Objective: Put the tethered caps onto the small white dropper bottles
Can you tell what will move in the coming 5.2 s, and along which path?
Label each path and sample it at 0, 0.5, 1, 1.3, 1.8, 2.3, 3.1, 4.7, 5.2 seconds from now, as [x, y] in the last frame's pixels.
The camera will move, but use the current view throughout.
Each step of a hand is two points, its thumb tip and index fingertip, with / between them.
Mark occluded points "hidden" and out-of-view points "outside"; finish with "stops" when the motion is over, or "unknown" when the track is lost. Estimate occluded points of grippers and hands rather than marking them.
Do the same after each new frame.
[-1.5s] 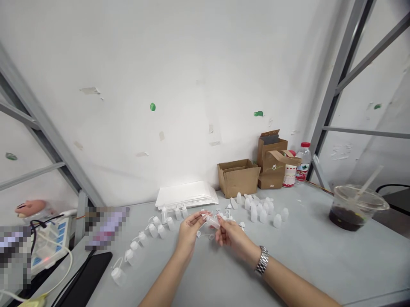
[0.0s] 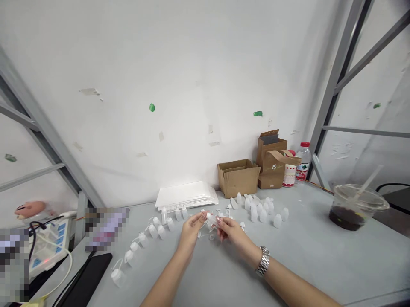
small white dropper bottle: [214, 221] [217, 219] [219, 219] [218, 217] [216, 218] [216, 220] [216, 220] hidden [145, 251]
white tethered cap: [208, 217] [210, 215] [211, 215] [210, 214] [207, 216] [207, 216] [207, 218] hidden [143, 246]
left hand: [207, 214]/[209, 213] [212, 223]/[213, 224] [208, 217]/[210, 221] [206, 215]/[207, 219] [196, 209]/[195, 206] [200, 212]/[200, 205] [200, 212]/[201, 209] [215, 255]/[222, 244] [209, 241]/[213, 228]
right hand: [217, 216]/[217, 229] [218, 215]/[220, 223] [219, 217]/[219, 218] [219, 217]/[219, 218] [216, 220]/[217, 221] stops

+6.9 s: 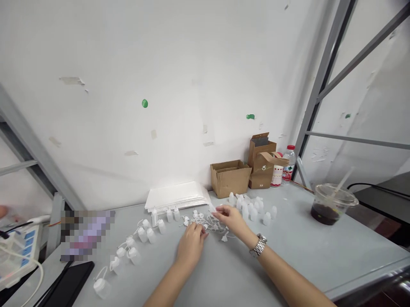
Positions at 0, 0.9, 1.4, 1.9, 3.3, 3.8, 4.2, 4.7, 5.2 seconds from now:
small white dropper bottle: [213, 210] [201, 226] stops
white tethered cap: hidden [192, 219] [194, 220] [194, 219] [200, 218] stops
left hand: [205, 233]/[207, 235] [195, 215]/[197, 216] [196, 215]/[199, 215] [198, 215]/[193, 217] [203, 217]/[208, 216] [202, 218]/[207, 216] [198, 215]/[206, 215] stops
right hand: [212, 211]/[213, 211] [200, 231]/[202, 234] [200, 231]/[204, 232] [201, 231]/[205, 230] [205, 227]/[206, 233] [205, 228]/[206, 231] [206, 228]/[204, 233] [208, 226]/[204, 232] [208, 223]/[201, 231]

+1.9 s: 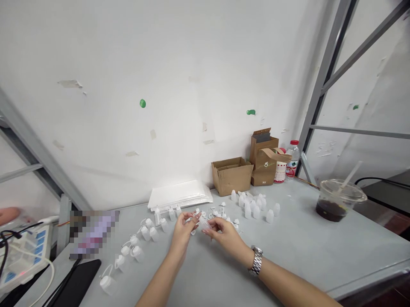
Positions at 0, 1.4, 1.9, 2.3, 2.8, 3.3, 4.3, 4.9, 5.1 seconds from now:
left hand: [199, 214]/[195, 216] [204, 217]/[209, 215] [203, 217]/[209, 215] stops
right hand: [202, 230]/[206, 229] [206, 226]/[207, 232] [206, 227]/[208, 230] [208, 227]/[205, 232] [209, 225]/[205, 231] [209, 222]/[202, 230] stops

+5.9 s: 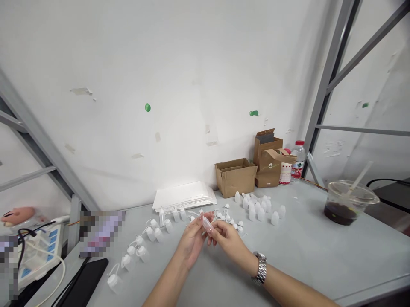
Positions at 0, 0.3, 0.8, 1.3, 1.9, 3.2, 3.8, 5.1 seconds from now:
small white dropper bottle: [208, 224] [208, 226] [208, 224] [211, 225] [209, 224] [214, 217] [210, 226] [213, 226]
left hand: [203, 215]/[210, 215] [205, 218]/[209, 216] [203, 215]/[210, 213] [206, 218]/[210, 211] [205, 216]/[211, 213] [209, 231]/[201, 240] [201, 213]/[207, 216] [208, 219]/[209, 216]
right hand: [207, 227]/[208, 236] [208, 227]/[210, 237] [209, 224]/[211, 236] [211, 221]/[211, 236] [209, 224]/[209, 231] [215, 215]/[215, 227] [211, 232]/[210, 232] [215, 215]/[212, 235]

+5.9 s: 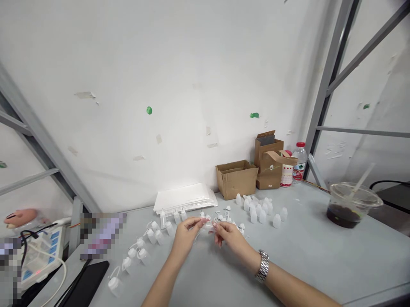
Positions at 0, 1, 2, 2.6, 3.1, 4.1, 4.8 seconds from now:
left hand: [206, 221]/[207, 220] [207, 220]/[207, 220] [209, 222]/[211, 225] [193, 214]/[194, 205] [196, 215]/[199, 207] stops
right hand: [212, 222]/[214, 237] [213, 223]/[215, 235] [218, 216]/[220, 226] [213, 229]/[215, 234] stops

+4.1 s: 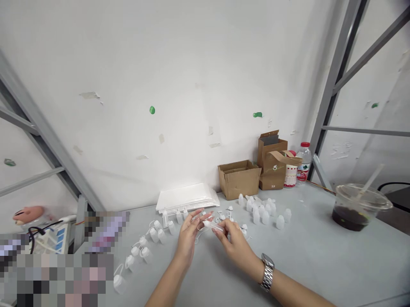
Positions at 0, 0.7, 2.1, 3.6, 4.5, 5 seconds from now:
small white dropper bottle: [217, 228] [217, 227] [217, 229] [206, 209] [142, 256] [147, 254]
white tethered cap: [208, 223] [207, 222] [208, 224] [204, 203] [142, 249] [147, 248]
left hand: [201, 215]/[203, 210] [200, 215]/[202, 209] [204, 217]/[207, 213] [184, 212]/[193, 212] [208, 233]/[213, 218] [208, 233]/[212, 220]
right hand: [216, 229]/[218, 235] [216, 227]/[218, 233] [217, 229]/[219, 234] [215, 207]/[219, 207] [162, 248]/[169, 252] [165, 246]/[169, 249]

